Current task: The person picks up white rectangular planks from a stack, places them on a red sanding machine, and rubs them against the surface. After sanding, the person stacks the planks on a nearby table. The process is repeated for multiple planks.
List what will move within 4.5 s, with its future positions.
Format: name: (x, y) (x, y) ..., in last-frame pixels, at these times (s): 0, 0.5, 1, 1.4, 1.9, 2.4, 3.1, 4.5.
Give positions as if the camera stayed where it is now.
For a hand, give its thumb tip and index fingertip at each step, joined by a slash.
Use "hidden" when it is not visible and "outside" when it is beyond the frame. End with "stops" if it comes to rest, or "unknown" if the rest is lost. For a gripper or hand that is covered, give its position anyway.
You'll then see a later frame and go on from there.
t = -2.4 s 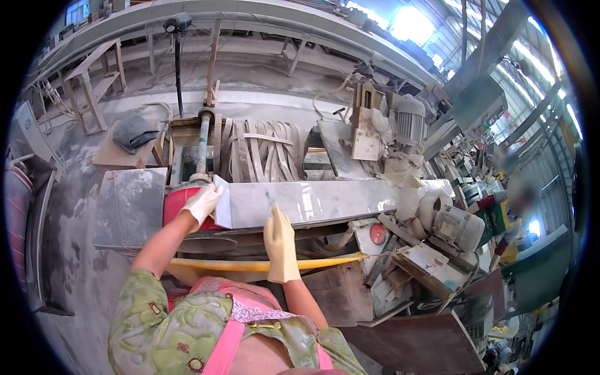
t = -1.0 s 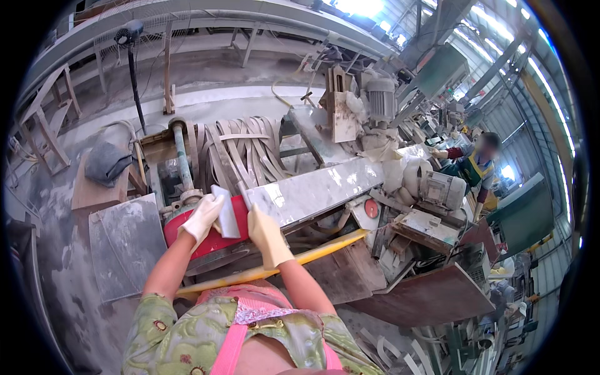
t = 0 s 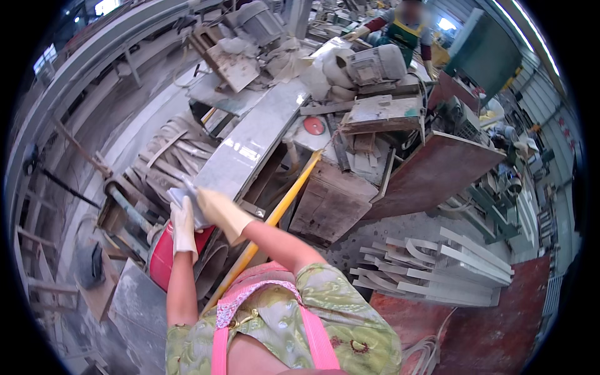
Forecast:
stack of small white stone planks: (187, 208) (191, 209) (193, 192) (204, 189) (201, 190) (205, 193) (205, 194) (201, 198)
thin white stone plank: hidden hidden hidden hidden hidden (229, 152) (239, 148) (212, 184)
left hand: (184, 197)/(183, 198) (194, 199)/(178, 202) (207, 183)/(186, 188) (207, 188)/(195, 183) (209, 176)/(200, 170) (206, 173)/(195, 167) (213, 178)/(209, 182) (205, 180)/(201, 168)
right hand: (197, 199)/(198, 192) (215, 204)/(217, 179) (208, 183)/(211, 181) (226, 188)/(226, 165) (216, 176)/(214, 172) (235, 159)/(239, 155) (245, 159)/(247, 141) (219, 171)/(218, 175)

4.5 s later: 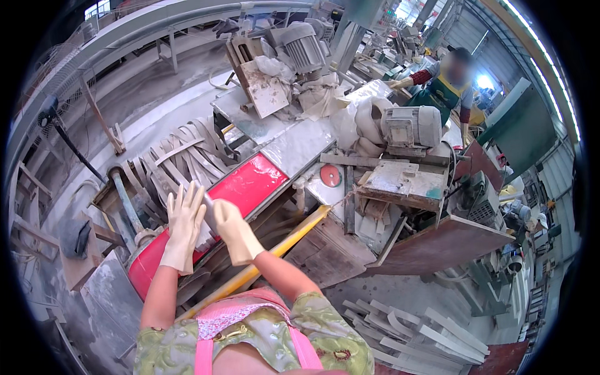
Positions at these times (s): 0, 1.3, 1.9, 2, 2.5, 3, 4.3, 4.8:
stack of small white stone planks: (197, 221) (183, 222) (186, 223) (186, 228) (174, 242) (173, 244) (173, 249) (165, 253)
left hand: (205, 205)/(205, 190) (160, 190)/(169, 186) (179, 191)/(193, 195) (172, 197)/(186, 201) (150, 233)/(155, 219) (155, 238)/(153, 222) (181, 274)/(149, 225) (154, 268)/(164, 232)
right hand: (221, 202)/(219, 204) (208, 218)/(206, 220) (193, 249)/(231, 216) (197, 249)/(227, 212) (198, 255)/(202, 208) (198, 256)/(205, 209) (205, 267)/(191, 237) (179, 271)/(186, 247)

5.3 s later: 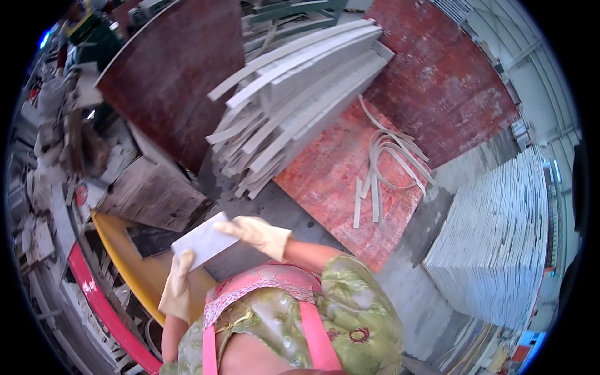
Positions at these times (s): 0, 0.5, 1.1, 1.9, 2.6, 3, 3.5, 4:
stack of small white stone planks: (204, 241) (368, 154) (389, 83) (388, 54) (382, 57) (388, 43) (382, 49) (384, 47)
left hand: (189, 255)/(191, 243) (357, 144)/(346, 151) (375, 77)/(363, 95) (377, 48)/(368, 58) (373, 55)/(370, 51) (375, 35)/(369, 34) (362, 40)/(359, 34) (362, 40)/(360, 34)
right hand: (221, 229)/(235, 239) (382, 170)/(365, 171) (402, 108)/(386, 117) (396, 67)/(382, 74) (388, 73)/(376, 81) (396, 68)/(390, 75) (372, 57)/(376, 54) (376, 55)/(379, 53)

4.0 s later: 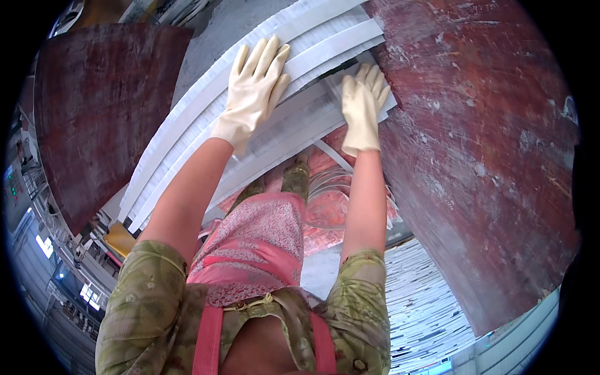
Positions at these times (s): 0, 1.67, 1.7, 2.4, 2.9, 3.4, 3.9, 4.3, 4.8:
left hand: (285, 75)/(286, 48) (281, 79)/(283, 51) (281, 79)/(283, 51) (280, 76)/(282, 50) (285, 78)/(281, 48) (287, 78)/(286, 52) (282, 78)/(283, 50) (259, 75)/(263, 50) (211, 193)/(215, 179)
right hand: (352, 80)/(371, 67) (350, 121)/(357, 103) (351, 119)/(358, 104) (363, 117)/(356, 124) (363, 142)/(371, 140) (321, 104)/(345, 80) (316, 104)/(339, 79) (323, 123)/(325, 110) (308, 52)/(323, 62)

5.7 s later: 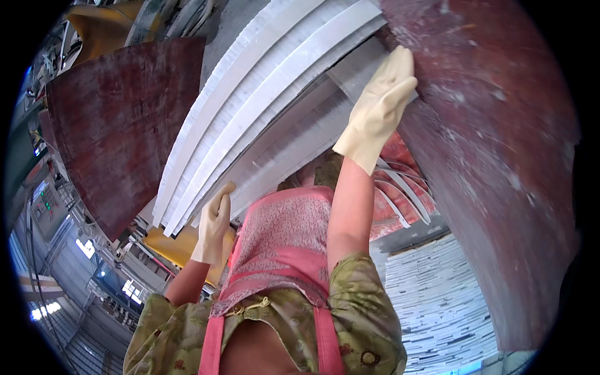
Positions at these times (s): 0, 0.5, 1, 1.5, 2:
left hand: (226, 195)/(231, 188) (230, 212)/(235, 207) stops
right hand: (409, 85)/(392, 56) (366, 86)/(362, 70) (382, 98)/(383, 76) (348, 104)/(363, 80) (328, 98)/(353, 72)

